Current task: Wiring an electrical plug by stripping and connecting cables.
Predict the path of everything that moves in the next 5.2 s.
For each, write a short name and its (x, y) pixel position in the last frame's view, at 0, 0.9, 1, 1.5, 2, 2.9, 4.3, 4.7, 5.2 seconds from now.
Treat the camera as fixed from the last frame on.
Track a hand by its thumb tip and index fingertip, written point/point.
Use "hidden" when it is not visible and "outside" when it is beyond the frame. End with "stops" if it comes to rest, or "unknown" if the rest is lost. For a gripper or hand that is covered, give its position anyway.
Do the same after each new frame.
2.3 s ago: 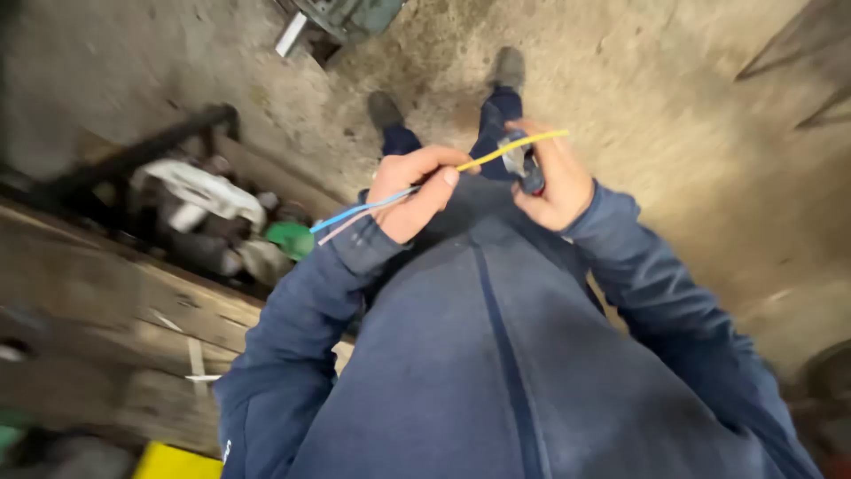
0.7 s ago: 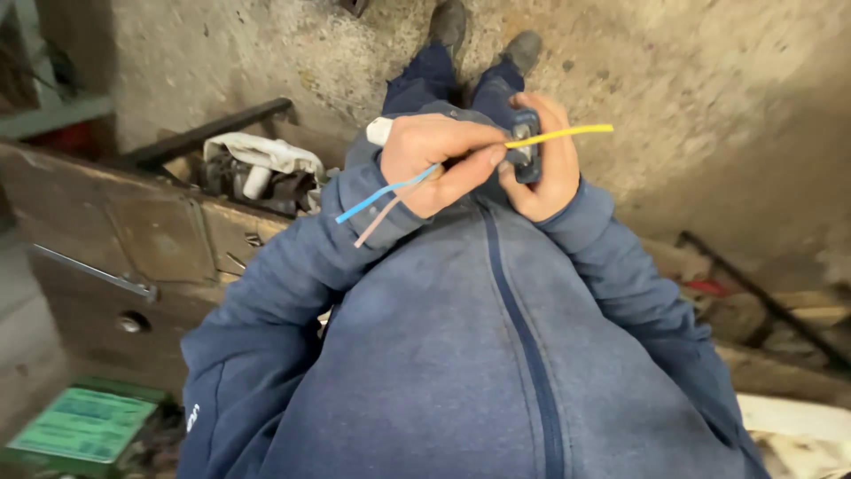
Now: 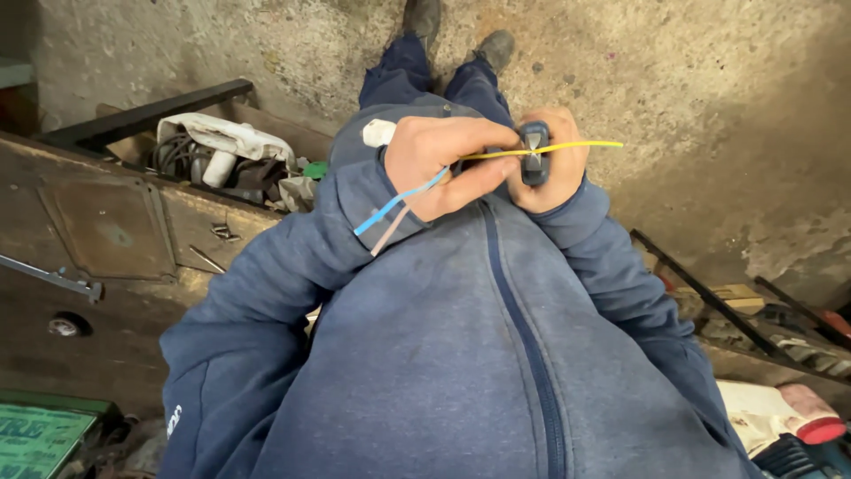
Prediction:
cable with blue, brown and yellow wires: (456, 162) (447, 168) (446, 170) (458, 192) (446, 224) (444, 270) (446, 278) (458, 251) (455, 271)
red and black handled cutting pliers: (533, 152) (539, 144) (539, 147) (536, 155) (531, 166) (526, 247) (544, 243) (545, 199) (545, 203)
left hand: (504, 166)/(513, 144) (502, 177)/(511, 185) (502, 179)/(513, 186) (508, 199)/(513, 190) (508, 213)/(513, 199) (492, 264)/(504, 241) (497, 267)/(521, 249) (507, 212)/(546, 195) (484, 217)/(534, 203)
right hand: (509, 151)/(527, 122) (521, 128)/(545, 93) (516, 130)/(541, 101) (522, 131)/(536, 113) (515, 144)/(528, 120) (508, 256)/(512, 227) (508, 232)/(530, 220) (519, 218)/(542, 139) (515, 204)/(540, 151)

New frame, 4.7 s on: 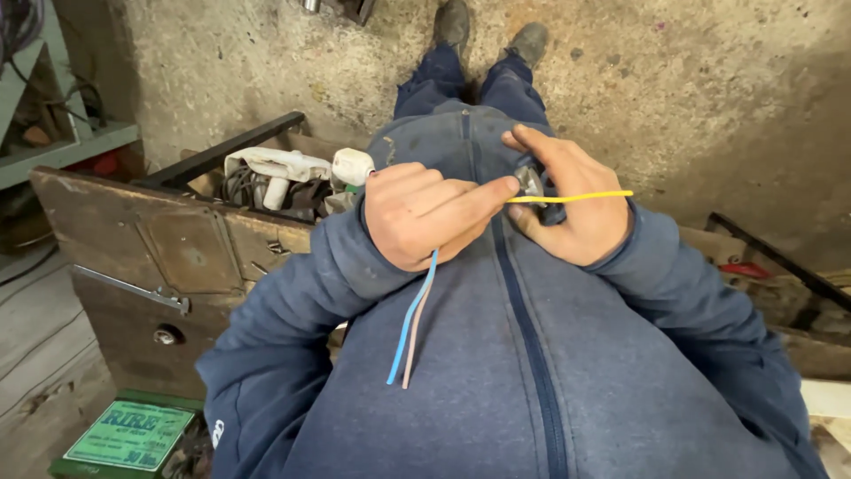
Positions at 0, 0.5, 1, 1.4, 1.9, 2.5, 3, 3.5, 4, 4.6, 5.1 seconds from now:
cable with blue, brown and yellow wires: (437, 245) (437, 264) (432, 267) (438, 238) (433, 223) (429, 205) (430, 205) (440, 216) (434, 232) (438, 268) (443, 259)
red and black handled cutting pliers: (536, 188) (535, 191) (536, 192) (531, 180) (528, 179) (527, 167) (529, 180) (524, 171) (530, 193) (530, 247) (539, 240)
left hand: (486, 204)/(511, 182) (463, 211)/(499, 192) (462, 209)/(494, 194) (495, 213)/(497, 193) (490, 217)/(494, 201) (485, 212)/(490, 220) (485, 212)/(496, 221) (490, 222)/(494, 212) (494, 237)/(493, 222) (484, 263)/(494, 246) (487, 260)/(508, 242)
right hand: (515, 209)/(521, 129) (510, 196)/(517, 141) (508, 188)/(522, 138) (496, 166)/(506, 130) (500, 161)/(519, 130) (489, 156)/(516, 130) (490, 161)/(522, 136) (484, 164)/(518, 131) (485, 173)/(513, 155) (517, 267)/(513, 243) (524, 256)/(531, 234)

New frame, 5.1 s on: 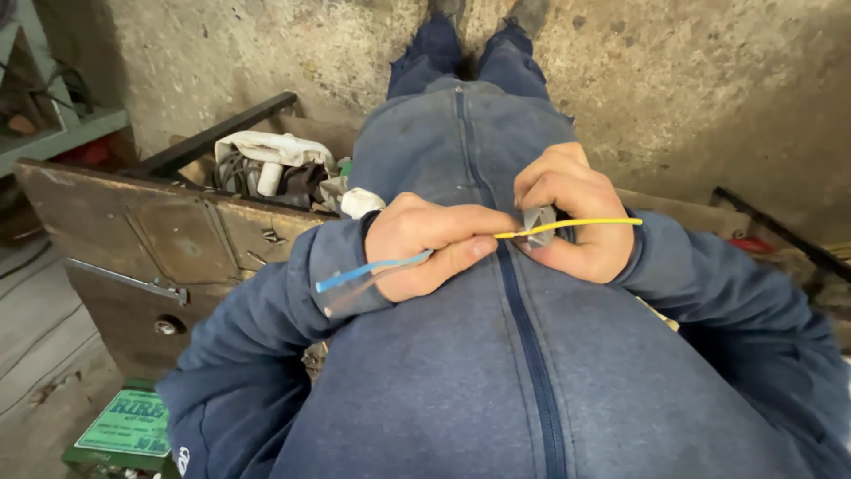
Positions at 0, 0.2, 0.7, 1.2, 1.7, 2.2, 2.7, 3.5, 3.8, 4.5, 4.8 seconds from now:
cable with blue, brown and yellow wires: (439, 247) (442, 245) (448, 249) (455, 257) (466, 266) (461, 267) (473, 258) (438, 224) (389, 168) (400, 92) (411, 97)
red and black handled cutting pliers: (541, 225) (539, 216) (530, 194) (533, 211) (560, 229) (580, 230) (617, 222) (690, 171) (777, 155) (718, 101) (644, 125)
left hand: (486, 247)/(508, 228) (494, 231)/(510, 208) (482, 204)/(504, 170) (487, 226)/(500, 201) (499, 249)/(519, 225) (493, 251)/(514, 231) (501, 242)/(527, 217) (473, 196)/(489, 173) (417, 144)/(430, 140) (403, 67)/(444, 109) (410, 73)/(428, 70)
right hand: (526, 242)/(533, 219) (528, 232)/(523, 203) (513, 216)/(509, 178) (497, 242)/(519, 212) (519, 268)/(542, 219) (536, 274)/(557, 226) (574, 261)/(588, 217) (715, 160)/(682, 157) outside/(810, 127) (690, 129)/(699, 49) (640, 151)/(621, 106)

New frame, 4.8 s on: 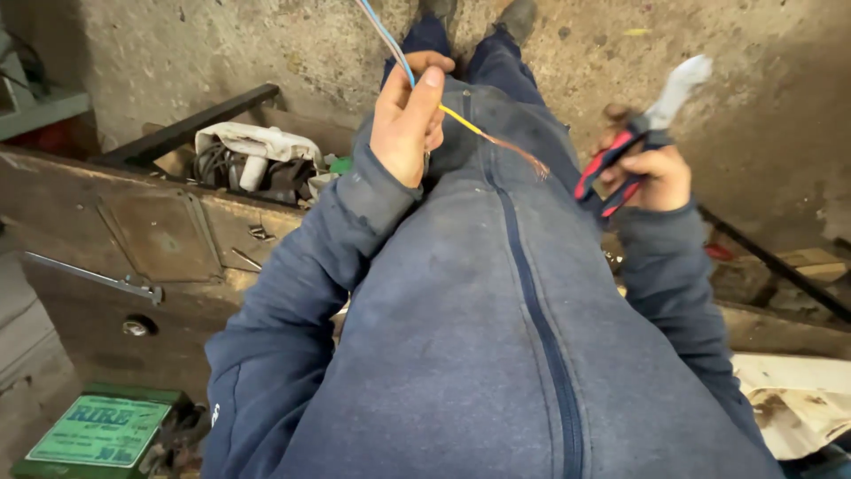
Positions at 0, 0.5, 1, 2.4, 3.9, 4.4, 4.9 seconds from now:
cable with blue, brown and yellow wires: (428, 97) (418, 98) (465, 102) (481, 146) (491, 165) (494, 167) (491, 199)
red and black handled cutting pliers: (644, 136) (621, 146) (540, 126) (544, 139) (571, 122) (579, 133) (563, 141)
left hand: (430, 72)/(446, 70) (413, 99)/(432, 127) (474, 103)/(488, 120) (495, 148)/(513, 136) (524, 178)/(535, 188) (526, 182)/(538, 187) (525, 204)/(529, 185)
right hand: (639, 160)/(621, 116) (598, 183)/(595, 141) (534, 159)/(530, 106) (530, 152)/(537, 106) (538, 100)/(583, 61) (567, 94)/(578, 91) (533, 126)/(562, 88)

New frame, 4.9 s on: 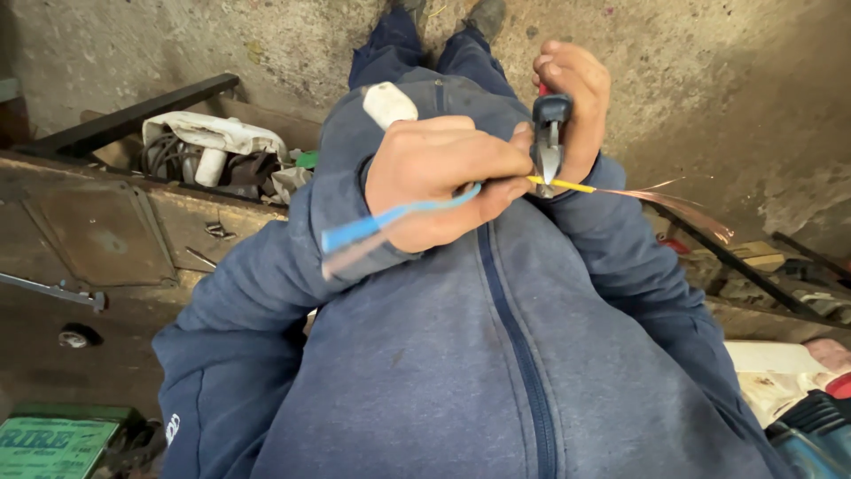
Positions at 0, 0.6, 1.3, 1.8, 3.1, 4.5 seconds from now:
cable with blue, brown and yellow wires: (481, 185) (480, 213) (475, 170) (473, 168) (476, 202) (472, 214)
red and black handled cutting pliers: (551, 128) (548, 140) (548, 126) (549, 133) (539, 144) (536, 145)
left hand: (517, 190)/(522, 170) (525, 204)/(526, 183) (511, 183)/(514, 187) (509, 180)/(511, 194) (514, 200)/(512, 188) (517, 204)/(511, 184)
right hand: (518, 112)/(551, 71) (529, 121)/(547, 80) (516, 102)/(551, 69) (517, 106)/(544, 82) (520, 115)/(534, 100) (525, 115)/(535, 104)

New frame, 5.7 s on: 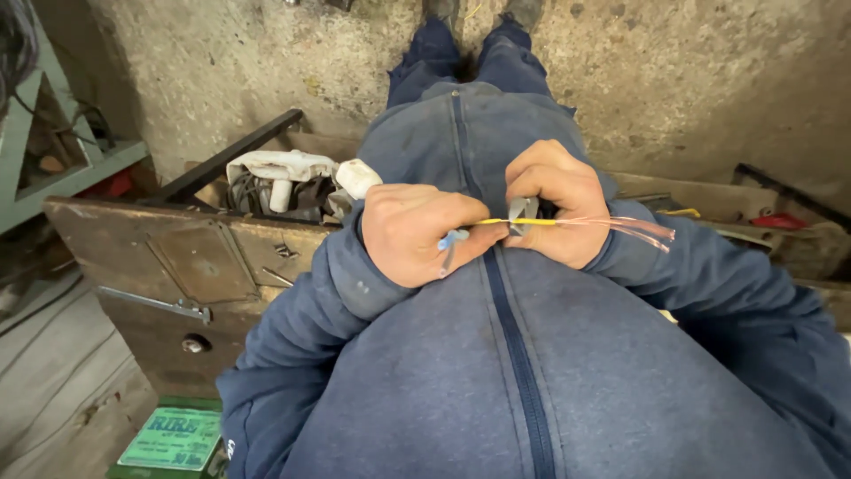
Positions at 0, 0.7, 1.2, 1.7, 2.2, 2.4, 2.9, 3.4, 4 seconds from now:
cable with blue, brown and yellow wires: (465, 229) (434, 220) (420, 212) (391, 218) (217, 151) (293, 104) (402, 101) (397, 115) (392, 122)
red and black handled cutting pliers: (527, 213) (560, 198) (576, 195) (567, 198) (651, 142) (597, 117) (621, 117) (585, 116) (446, 134)
left hand: (499, 231)/(480, 220) (478, 228)/(405, 223) (450, 200)/(416, 209) (410, 206)/(399, 217) (211, 123)/(251, 159) (284, 95)/(322, 95) (408, 102)/(432, 105) (389, 118)/(425, 136) (383, 108)/(425, 107)
right hand: (502, 241)/(517, 206) (527, 220)/(545, 194) (538, 218)/(556, 190) (531, 220)/(546, 192) (727, 110)/(657, 115) (624, 116)/(590, 93) (606, 157)/(604, 77) (562, 156)/(556, 126) (415, 157)/(402, 109)

